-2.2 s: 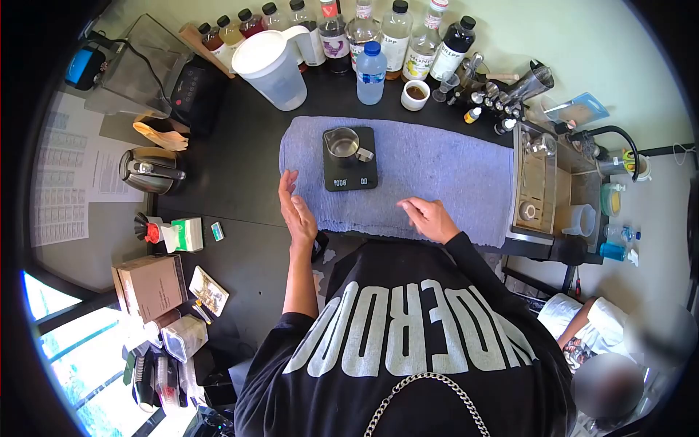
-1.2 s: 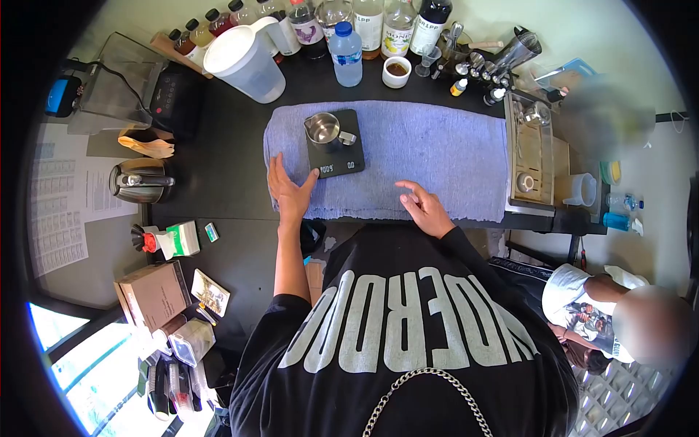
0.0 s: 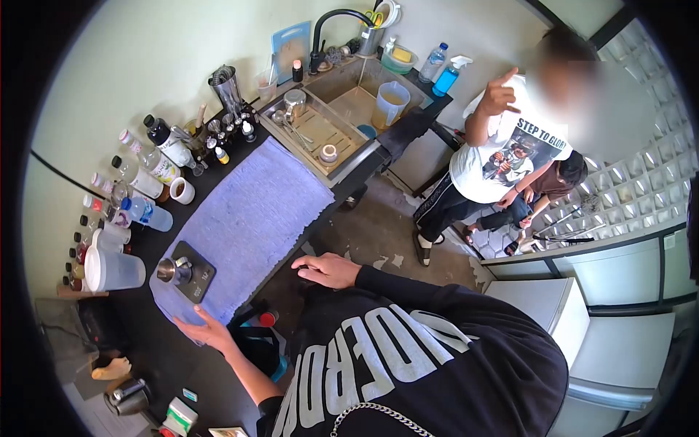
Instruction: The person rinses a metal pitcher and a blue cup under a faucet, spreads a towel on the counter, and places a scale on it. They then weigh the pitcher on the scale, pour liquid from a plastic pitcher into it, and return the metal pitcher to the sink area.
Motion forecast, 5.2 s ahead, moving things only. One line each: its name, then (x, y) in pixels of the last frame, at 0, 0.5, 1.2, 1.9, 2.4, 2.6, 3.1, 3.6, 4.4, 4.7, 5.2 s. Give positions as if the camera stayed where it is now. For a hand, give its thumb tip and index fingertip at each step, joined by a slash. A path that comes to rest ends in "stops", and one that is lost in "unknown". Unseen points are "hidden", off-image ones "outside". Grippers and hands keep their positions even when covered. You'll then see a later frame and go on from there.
small metal pitcher: (171, 271) (171, 271) (171, 271) (166, 241) (221, 164) (256, 138) (306, 105) (312, 102) (352, 84) stops
translucent blue plastic measuring jug: (390, 104) (390, 104) (390, 104) (390, 104) (391, 99) (390, 101) (391, 96) (393, 61) (398, 69) (393, 69) (390, 60)
left hand: (198, 305)/(175, 317) (346, 337)/(332, 325) (191, 284)/(165, 294) (175, 239)/(155, 240) (230, 164)/(218, 160) (272, 135)/(246, 132) (323, 111)/(294, 96) (332, 106)/(301, 95) (362, 95)/(341, 75) stops
right hand: (303, 275)/(297, 268) (401, 299)/(395, 297) (334, 265)/(328, 261) (375, 123)/(374, 123) (378, 109)/(387, 117) (380, 111)/(387, 120) (383, 99)/(385, 108) (402, 71)/(400, 73) (414, 42)/(424, 58) (405, 41)/(418, 56) (401, 33)/(413, 47)

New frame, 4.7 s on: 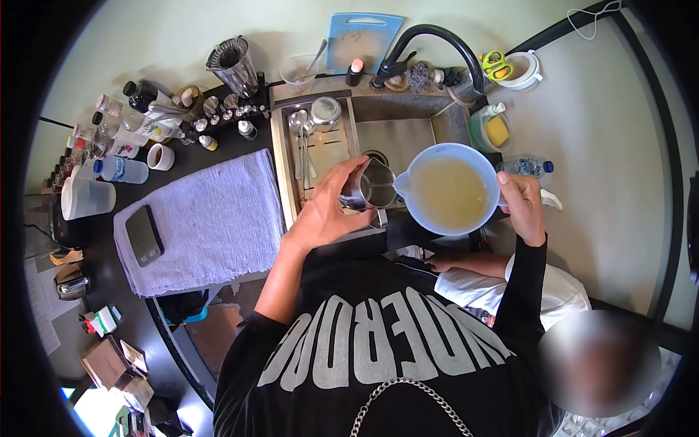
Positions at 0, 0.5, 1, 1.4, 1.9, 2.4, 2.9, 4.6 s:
small metal pitcher: (370, 185) (374, 177) (377, 174) (377, 170) (379, 168) (382, 172) (392, 165) (241, 229)
translucent blue plastic measuring jug: (450, 190) (457, 180) (470, 176) (474, 172) (477, 170) (479, 172) (488, 169) (437, 129)
left hand: (368, 212)/(364, 159) (371, 204)/(366, 153) (377, 201)/(368, 150) (379, 197)/(366, 148) (384, 194)/(370, 146) (388, 197)/(373, 149) (395, 191)/(382, 144) (265, 236)/(225, 221)
right hand: (498, 174)/(498, 200) (502, 162)/(503, 185) (508, 157)/(509, 179) (509, 154)/(513, 178) (510, 151)/(518, 179) (512, 153)/(521, 183) (518, 151)/(525, 183) (444, 145)/(436, 145)

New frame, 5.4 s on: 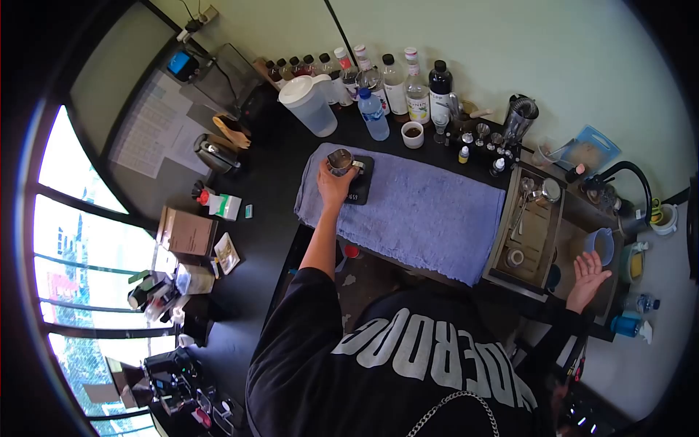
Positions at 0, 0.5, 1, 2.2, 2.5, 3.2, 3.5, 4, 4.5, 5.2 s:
small metal pitcher: (340, 163) (343, 164) (343, 164) (424, 211) (502, 278) (613, 263) (623, 253) (633, 249) stops
left hand: (356, 169)/(328, 159) (323, 188)/(311, 173) (313, 193)/(309, 181) (438, 232)/(424, 202) (510, 302)/(509, 273) (610, 283)/(616, 251) (621, 272)/(625, 239) (632, 267)/(634, 238) stops
right hand: (608, 269)/(592, 251) (465, 223)/(470, 214) (434, 233)/(447, 218) (507, 350)/(507, 341) (543, 355)/(541, 348) (643, 296)/(640, 291) (653, 243)/(649, 240) (643, 233)/(637, 236) stops

